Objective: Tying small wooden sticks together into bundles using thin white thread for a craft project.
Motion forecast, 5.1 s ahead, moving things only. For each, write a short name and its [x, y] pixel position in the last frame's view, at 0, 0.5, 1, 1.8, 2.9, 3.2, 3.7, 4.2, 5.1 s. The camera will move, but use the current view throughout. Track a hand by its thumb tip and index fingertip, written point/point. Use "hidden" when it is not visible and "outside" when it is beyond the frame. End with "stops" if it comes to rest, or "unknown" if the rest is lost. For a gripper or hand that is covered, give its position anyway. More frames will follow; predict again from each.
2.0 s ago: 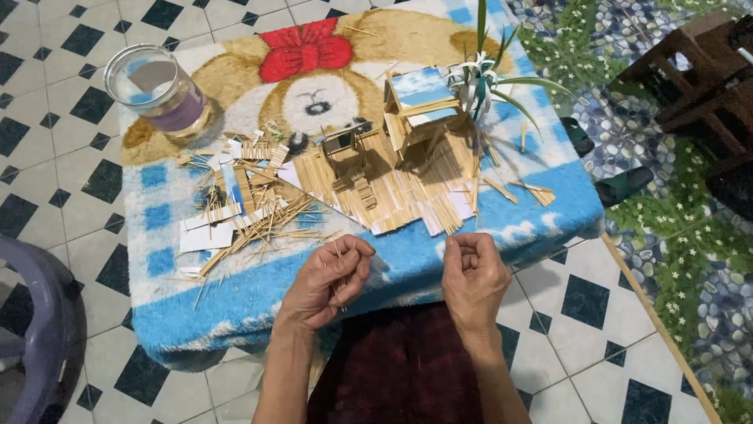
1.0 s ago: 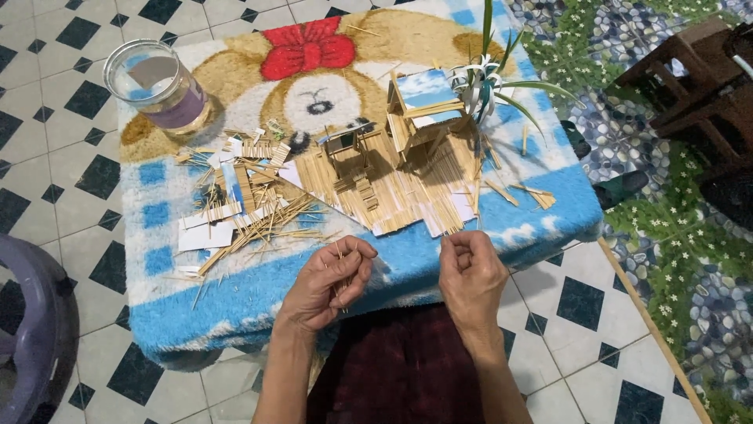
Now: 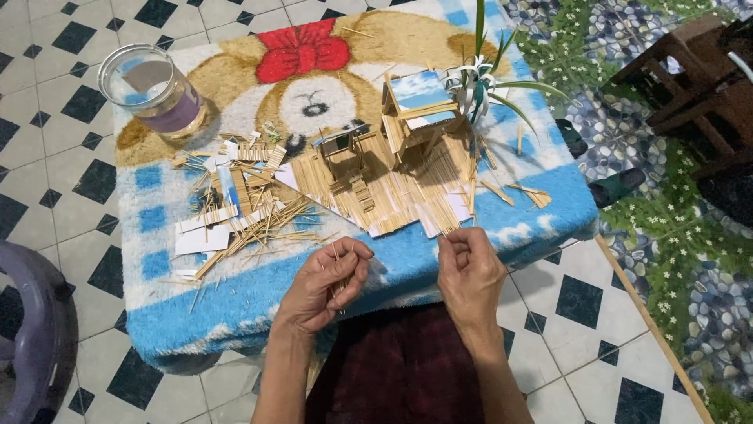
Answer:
small bunch of thin wooden sticks: [338, 281] [339, 281] [339, 280] [343, 277] [345, 278] [341, 276] [369, 345] [386, 378] [370, 354]
thin wooden stick: [439, 223] [439, 224] [441, 224] [439, 235] hidden hidden [400, 337] [401, 392] [413, 380]
left hand: [354, 252]/[368, 255] [355, 252]/[368, 255] [356, 252]/[369, 254] [359, 254]/[380, 240] [359, 255]/[379, 239] [355, 258]/[372, 238] [371, 322]/[380, 299] [398, 355]/[404, 327] [376, 336]/[378, 307]
right hand: [446, 240]/[449, 242] [450, 243]/[452, 246] [449, 241]/[452, 244] [450, 251]/[454, 253] [454, 253]/[454, 255] [439, 280]/[439, 280] [415, 364]/[418, 372] [409, 397]/[410, 398] [438, 395]/[438, 406]

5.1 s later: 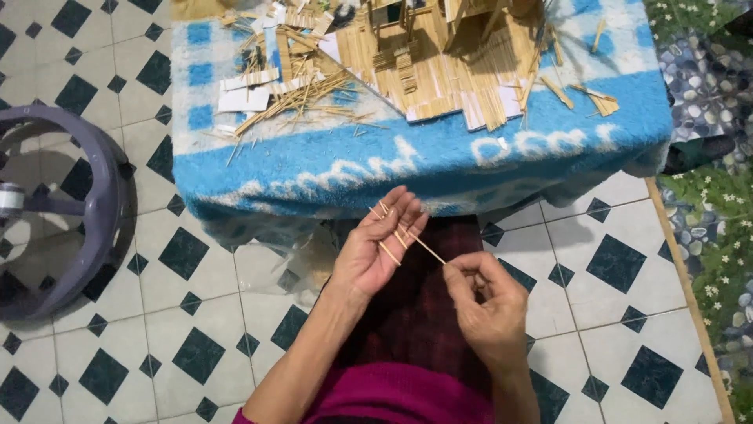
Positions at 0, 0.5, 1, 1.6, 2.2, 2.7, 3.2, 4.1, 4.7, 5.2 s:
small bunch of thin wooden sticks: [388, 232] [371, 158] [374, 145] stops
thin wooden stick: [427, 249] [459, 180] [489, 117] stops
left hand: [397, 215]/[404, 191] [378, 141]/[389, 118] [379, 127]/[392, 104] stops
right hand: [449, 266]/[448, 275] [512, 160]/[511, 158] [501, 144]/[500, 144] [501, 138]/[500, 140] [497, 135]/[497, 138] [495, 132]/[497, 135] [494, 129]/[498, 135] [495, 134]/[496, 136] [497, 131]/[497, 132] [500, 141]/[498, 137]

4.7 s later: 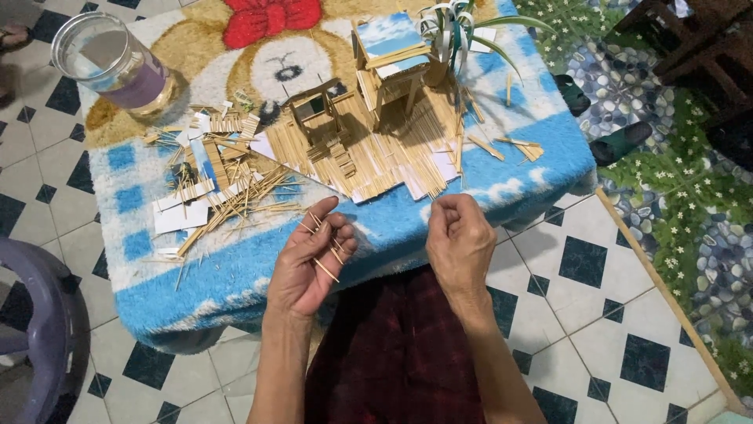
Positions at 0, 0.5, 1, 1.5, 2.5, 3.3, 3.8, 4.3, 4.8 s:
small bunch of thin wooden sticks: [326, 247] [326, 247] [326, 246] [326, 247] [327, 246] [313, 249] [297, 244] [293, 242] [291, 230]
thin wooden stick: [426, 188] [428, 190] [426, 189] [428, 190] hidden [311, 243] [302, 239] hidden hidden
left hand: [326, 227]/[334, 202] [326, 227]/[334, 202] [327, 227]/[335, 202] [328, 227]/[336, 201] [327, 226]/[337, 199] [296, 218]/[324, 197] [267, 216]/[311, 192] [257, 211]/[308, 188] [248, 214]/[306, 183]
right hand: [439, 206]/[439, 208] [444, 215]/[442, 213] [441, 218]/[436, 213] [443, 219]/[438, 214] [441, 218]/[437, 217] [321, 267]/[329, 265] [319, 269]/[326, 278] [316, 257]/[322, 261] [311, 278]/[316, 273]

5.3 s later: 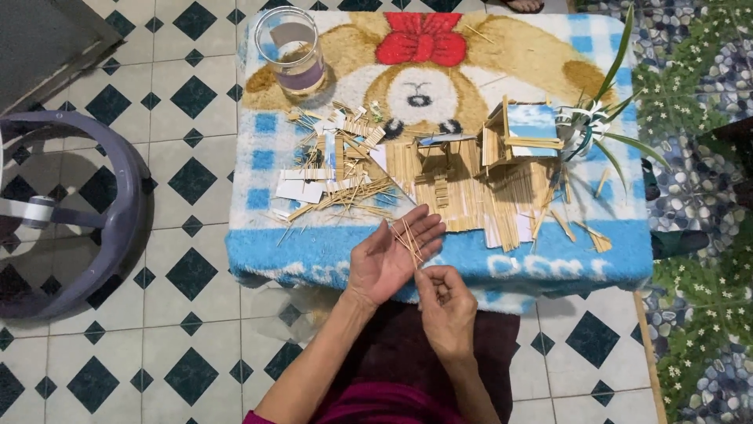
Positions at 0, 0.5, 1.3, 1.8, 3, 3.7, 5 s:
thin wooden stick: [413, 254] [423, 245] [434, 245] [497, 247] [505, 239] stops
left hand: [391, 229]/[427, 210] [424, 247]/[435, 221] [430, 248]/[433, 219] [436, 248]/[436, 217] stops
right hand: [419, 275]/[420, 281] [426, 263]/[421, 270] [442, 263]/[440, 269] [506, 268]/[502, 268] [515, 264]/[510, 268] [515, 259]/[512, 262] [514, 267]/[512, 265]

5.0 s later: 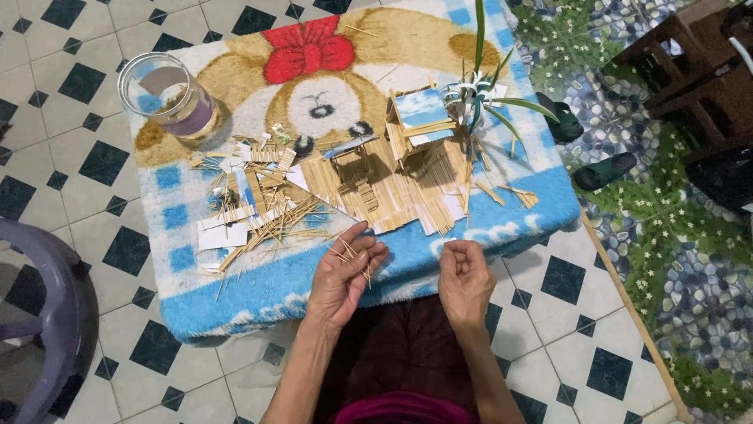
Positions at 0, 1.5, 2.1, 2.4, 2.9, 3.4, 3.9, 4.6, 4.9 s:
thin wooden stick: hidden hidden hidden [367, 269] [376, 258] [378, 257] [382, 256] [443, 233] [441, 230]
right hand: [450, 252]/[448, 250] [446, 249]/[443, 244] [382, 278]/[386, 277] [368, 286]/[372, 293] [381, 277]/[382, 289] [392, 273]/[393, 275] [399, 273]/[398, 276] [457, 252]/[456, 254] [453, 249]/[452, 250]

